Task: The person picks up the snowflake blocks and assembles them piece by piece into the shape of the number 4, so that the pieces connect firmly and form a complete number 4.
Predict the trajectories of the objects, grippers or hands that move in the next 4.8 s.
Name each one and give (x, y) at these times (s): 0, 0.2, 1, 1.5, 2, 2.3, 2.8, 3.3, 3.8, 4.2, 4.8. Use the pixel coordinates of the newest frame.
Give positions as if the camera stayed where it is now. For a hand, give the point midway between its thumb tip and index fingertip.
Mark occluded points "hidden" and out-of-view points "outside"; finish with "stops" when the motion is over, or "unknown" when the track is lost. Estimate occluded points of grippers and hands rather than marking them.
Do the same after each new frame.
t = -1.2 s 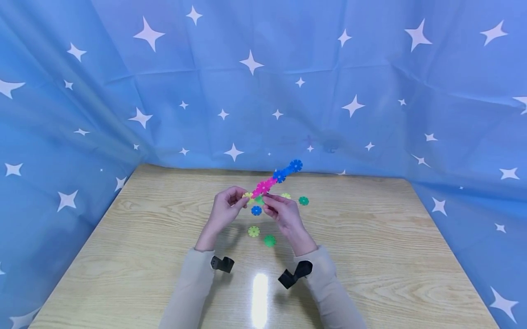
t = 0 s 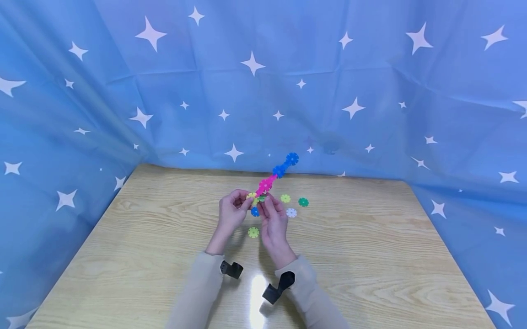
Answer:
blue, pink and yellow snowflake block assembly: (271, 180) (271, 180) (267, 180) (264, 177) (265, 177) (266, 180) (269, 182) (272, 184) (273, 182) (270, 182) (256, 179)
light green snowflake block: (262, 198) (261, 198) (256, 196) (254, 194) (255, 195) (257, 196) (258, 197) (258, 199) (260, 198) (256, 197) (243, 196)
light green snowflake block: (269, 242) (269, 242) (269, 242) (268, 241) (269, 236) (272, 208) (269, 197) (267, 200) (269, 197) (265, 196) (254, 194)
left hand: (260, 198) (258, 198) (254, 197) (252, 195) (252, 195) (253, 197) (255, 198) (256, 199) (260, 198) (270, 203) (260, 198)
right hand: (274, 196) (273, 196) (273, 207) (274, 241) (278, 232) (283, 207) (281, 197) (279, 201) (281, 196) (278, 195) (274, 198)

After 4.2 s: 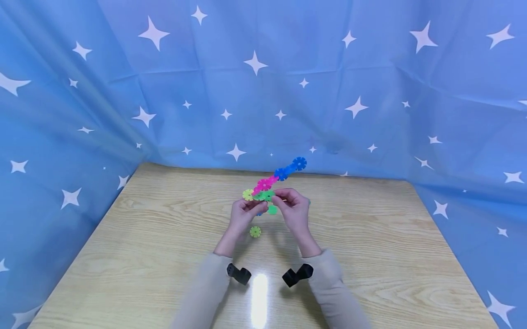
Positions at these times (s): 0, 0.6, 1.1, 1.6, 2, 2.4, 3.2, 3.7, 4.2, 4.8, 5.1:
blue, pink and yellow snowflake block assembly: (272, 181) (258, 178) (247, 173) (250, 173) (251, 172) (252, 174) (256, 176) (256, 177) (257, 176) stops
light green snowflake block: (258, 196) (245, 195) (236, 190) (237, 190) (238, 190) stops
light green snowflake block: (268, 196) (256, 194) (246, 189) (248, 189) (248, 189) stops
light green snowflake block: (273, 209) (273, 209) (271, 209) (272, 210) (273, 211) (271, 206) (263, 194) stops
left hand: (272, 202) (262, 197) (252, 193) (253, 193) stops
right hand: (280, 195) (277, 198) (278, 208) (279, 211) (280, 213) (279, 202) (275, 190) (274, 191) stops

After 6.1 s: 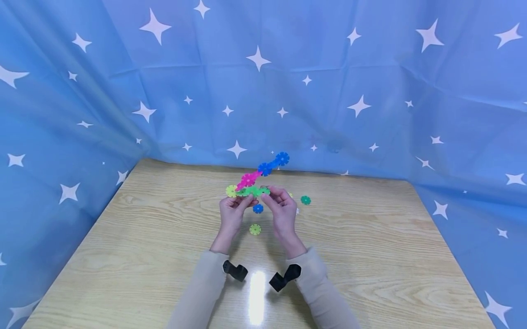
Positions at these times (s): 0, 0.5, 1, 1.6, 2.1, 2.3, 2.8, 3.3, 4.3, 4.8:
blue, pink and yellow snowflake block assembly: (256, 175) (253, 173) (242, 167) (243, 167) (245, 169) (247, 169) (250, 170) (250, 170) (248, 170) (241, 172)
light green snowflake block: (242, 193) (241, 192) (230, 186) (230, 187) (232, 187) (233, 187) (236, 188) (236, 188) (236, 188) (229, 191)
light green snowflake block: (254, 191) (252, 189) (240, 185) (241, 184) (243, 185) (243, 185) (247, 188) (247, 187) (247, 187) (239, 189)
light green snowflake block: (264, 191) (261, 190) (251, 186) (251, 186) (253, 186) (254, 187) (256, 189) (257, 189) (256, 188) (249, 190)
white snowflake block: hidden hidden (293, 209) (293, 212) (285, 208) (276, 200) (269, 190) (269, 189) (267, 189) (260, 190)
left hand: (260, 195) (258, 192) (246, 188) (248, 188) (249, 189) (250, 189) (253, 191) (254, 192) (254, 191) (262, 193)
right hand: (270, 192) (270, 190) (299, 209) (302, 214) (294, 207) (287, 199) (280, 189) (281, 188) (276, 190) (271, 191)

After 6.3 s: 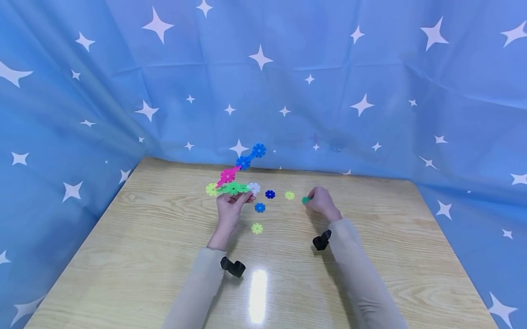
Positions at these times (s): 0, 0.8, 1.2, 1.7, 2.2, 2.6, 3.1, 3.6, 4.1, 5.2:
dark green snowflake block: (306, 200) (284, 195) (271, 190) (269, 188) (268, 187) (269, 187) (271, 189) (264, 188) stops
yellow snowflake block: (290, 195) (290, 195) (290, 195) (290, 195) (290, 195) (290, 195) (290, 195) (290, 195) (289, 195) (277, 190)
right hand: (314, 202) (294, 192) (282, 187) (277, 186) (276, 185) (276, 185) (277, 187) (295, 191) (295, 195) (289, 190)

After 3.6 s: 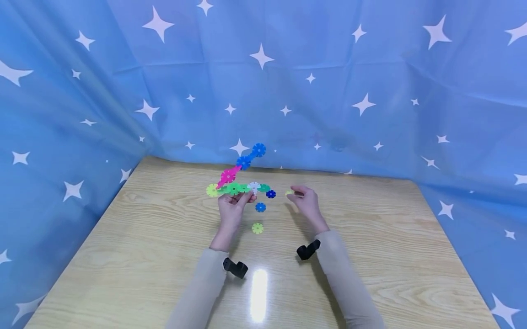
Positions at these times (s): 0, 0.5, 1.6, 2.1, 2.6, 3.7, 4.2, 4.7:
yellow snowflake block: (289, 194) (290, 194) (278, 190) (277, 189) (279, 192) (270, 188) stops
right hand: (295, 191) (296, 194) (290, 190) (287, 190) (288, 192) (281, 189) (277, 193) (278, 195)

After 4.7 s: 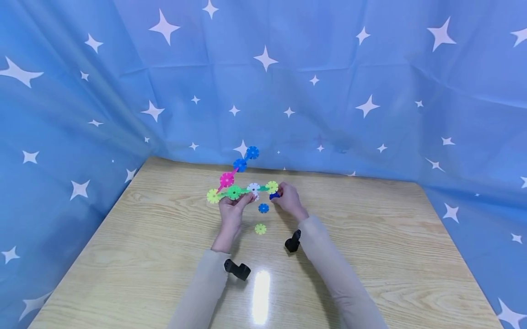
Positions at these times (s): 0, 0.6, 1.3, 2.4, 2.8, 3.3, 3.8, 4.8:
blue, pink and yellow snowflake block assembly: (233, 173) (235, 173) (234, 177) (238, 183) (238, 184) (237, 184) stops
light green snowflake block: (224, 195) (226, 194) (225, 195) (235, 196) stops
light green snowflake block: (234, 193) (235, 193) (234, 193) (245, 194) stops
left hand: (257, 193) (256, 190) (256, 188) (265, 186) stops

